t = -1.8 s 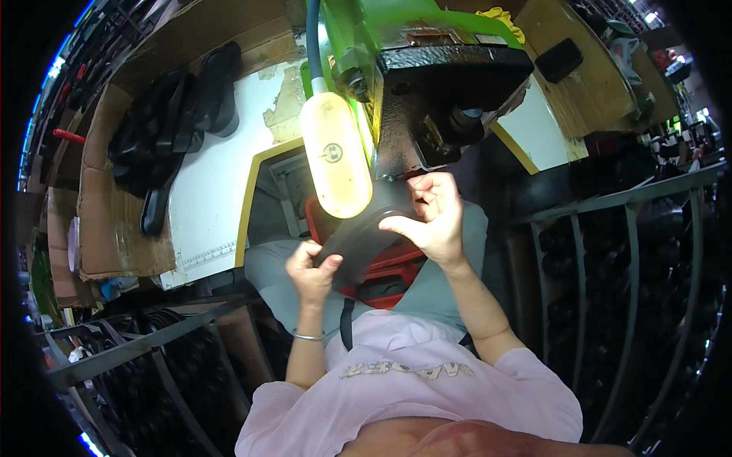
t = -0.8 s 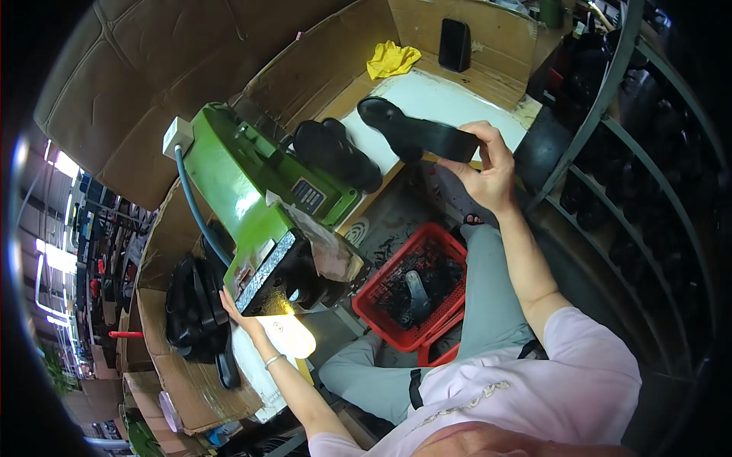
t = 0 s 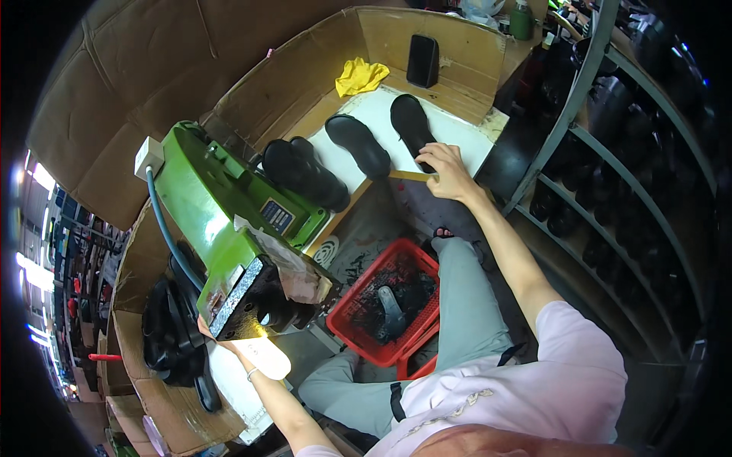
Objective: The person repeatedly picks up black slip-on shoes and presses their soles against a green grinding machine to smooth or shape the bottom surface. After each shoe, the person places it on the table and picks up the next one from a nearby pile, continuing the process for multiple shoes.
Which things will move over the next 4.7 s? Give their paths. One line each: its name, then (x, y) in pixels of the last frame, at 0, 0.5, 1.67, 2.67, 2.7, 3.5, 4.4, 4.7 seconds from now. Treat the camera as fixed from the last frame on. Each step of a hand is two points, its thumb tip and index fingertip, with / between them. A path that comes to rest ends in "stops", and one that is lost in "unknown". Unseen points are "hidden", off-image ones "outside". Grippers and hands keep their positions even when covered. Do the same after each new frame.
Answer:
black shoe sole: (413, 130) (417, 127) (414, 134) (451, 210) (448, 226) (380, 303) (444, 226) (425, 119)
black shoe sole: (185, 320) (185, 320) (195, 317) (220, 370) (219, 369) (222, 376) (222, 376) (216, 366)
left hand: (221, 312)/(208, 306) (218, 310)/(202, 306) (213, 329)/(213, 344) (256, 393)/(248, 400) (254, 393)/(244, 401) (380, 293)/(372, 294) (381, 331)/(362, 315) (260, 384)/(239, 383)
right hand: (431, 175)/(422, 159) (404, 127)/(406, 130) (323, 199)/(322, 182) (494, 223)/(481, 211) (512, 241)/(490, 231) (401, 351)/(384, 338) (497, 255)/(492, 230) (446, 156)/(455, 142)

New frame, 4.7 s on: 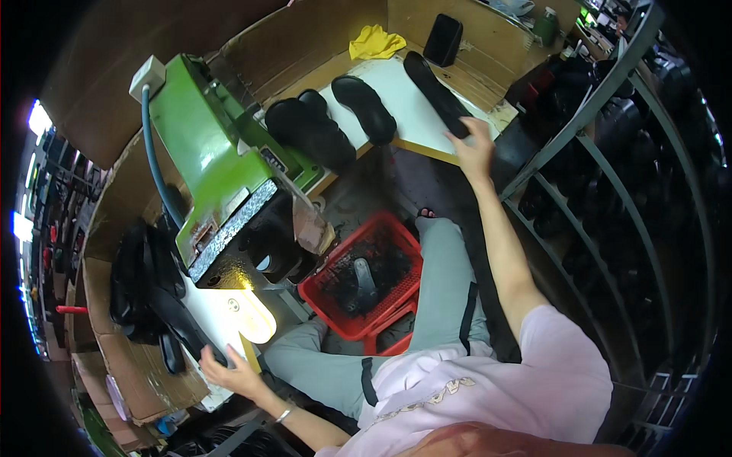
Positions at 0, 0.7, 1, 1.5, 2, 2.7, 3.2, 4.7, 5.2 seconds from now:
black shoe sole: (437, 94) hidden hidden hidden hidden hidden hidden (393, 150) (393, 150)
black shoe sole: (183, 326) (312, 342) (356, 297) (378, 274) (351, 272) (323, 293) (313, 315) (324, 307) (365, 289)
left hand: (227, 348)/(205, 346) (336, 366)/(318, 360) (354, 307)/(334, 287) (364, 286)/(351, 277) (339, 310)/(313, 287) (323, 321)/(300, 313) (315, 340)/(297, 326) (333, 301)/(328, 303) (357, 292)/(346, 286)
right hand: (450, 134)/(462, 121) (396, 289)/(377, 227) (411, 304)/(400, 283) (440, 273)/(433, 253) (412, 205)/(412, 182) (380, 237)/(384, 213) (361, 259)/(364, 240) (343, 287)/(344, 264) (425, 314)/(408, 294)

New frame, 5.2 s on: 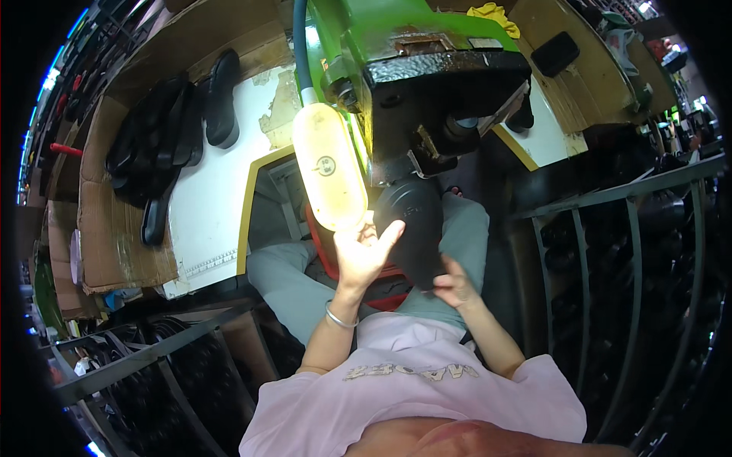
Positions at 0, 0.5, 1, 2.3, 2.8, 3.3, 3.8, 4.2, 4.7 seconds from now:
black shoe sole: (412, 228) (440, 193) (432, 202) (406, 229) (410, 228) (411, 246) (429, 236) (432, 232) (462, 192)
left hand: (395, 228)/(387, 218) (392, 214)/(380, 198) (391, 234)/(376, 205) (410, 202)/(404, 208) (407, 211)/(405, 215) (391, 231)/(387, 227) (389, 233)/(379, 223) (401, 215)/(394, 209) (403, 210)/(392, 195)
right hand: (436, 282)/(426, 255) (499, 164)/(497, 141) (500, 187)/(488, 165) (381, 293)/(374, 265) (385, 295)/(381, 273) (414, 322)/(400, 296) (482, 271)/(482, 249) (469, 281)/(475, 254) (532, 177)/(536, 150)

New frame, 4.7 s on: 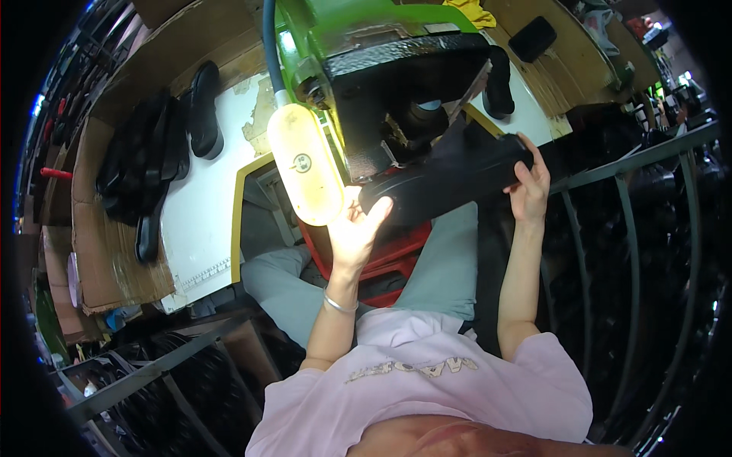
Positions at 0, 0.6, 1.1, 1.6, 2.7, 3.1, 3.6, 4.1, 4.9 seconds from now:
black shoe sole: (446, 183) (362, 194) (376, 187) (358, 204) (333, 223) (326, 231) (399, 209) (557, 94) (522, 111)
black shoe sole: (175, 139) (175, 139) (175, 139) (175, 139) (175, 139) (175, 139) (175, 139) (203, 122) (185, 200)
left hand: (389, 205)/(377, 191) (335, 234)/(326, 207) (382, 200)/(362, 185) (332, 228)/(316, 225) (320, 233)/(288, 228) (320, 242)/(294, 244) (348, 263)/(338, 245) (219, 153)/(201, 139) (209, 257)/(184, 256)
right hand: (516, 163)/(518, 136) (466, 165)/(471, 127) (477, 140)/(483, 103) (436, 185)/(444, 134) (390, 219)/(411, 173) (384, 222)/(401, 175) (401, 244)/(406, 188) (544, 133)/(545, 119) (457, 183)/(456, 167)

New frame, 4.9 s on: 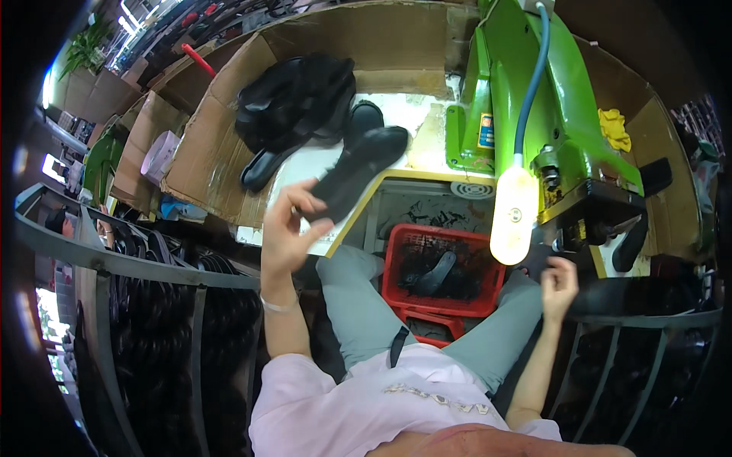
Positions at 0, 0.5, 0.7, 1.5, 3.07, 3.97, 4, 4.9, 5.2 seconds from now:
black shoe sole: (355, 171) (485, 295) (502, 283) (518, 264) (463, 270) (482, 268) (482, 268) (492, 271) (502, 273)
left hand: (332, 227)/(310, 212) (486, 302)/(483, 273) (501, 282)/(500, 262) (472, 279)/(465, 247) (384, 276)/(383, 255) (477, 266)/(460, 255) (473, 266)/(457, 255) (463, 266)/(459, 255) (496, 269)/(490, 264)
right hand: (546, 276)/(552, 262) (472, 335)/(474, 317) (459, 335)/(463, 316) (574, 247)/(579, 230) (497, 264)/(511, 240) (501, 265)/(509, 253) (495, 267)/(503, 253) (490, 268)/(499, 261) (486, 289)/(496, 264)

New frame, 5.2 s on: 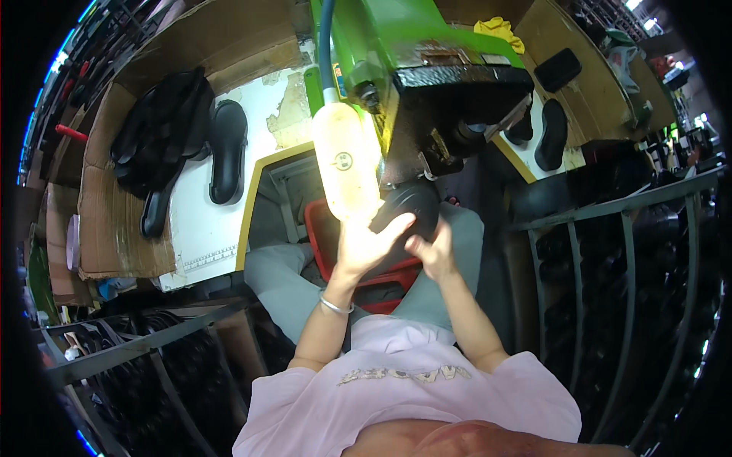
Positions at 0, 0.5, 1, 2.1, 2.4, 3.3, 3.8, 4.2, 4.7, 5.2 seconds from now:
black shoe sole: (398, 223) (443, 215) (428, 208) (395, 215) (411, 207) (377, 223) (375, 242) (403, 207) (377, 218) (365, 233)
left hand: (405, 216)/(398, 212) (417, 221)/(406, 201) (375, 233)/(370, 211) (347, 230)/(330, 230) (392, 223)/(366, 208) (352, 233)/(330, 229) (362, 268)/(350, 267) (393, 218)/(370, 200) (351, 228)/(332, 213) (342, 237)/(325, 229)
right hand: (404, 240)/(406, 210) (494, 233)/(496, 215) (488, 185)/(491, 162) (436, 208)/(452, 165) (451, 202)/(466, 162) (411, 217)/(442, 179) (384, 237)/(417, 193) (452, 200)/(469, 167) (414, 218)/(426, 189) (403, 225)/(415, 193)

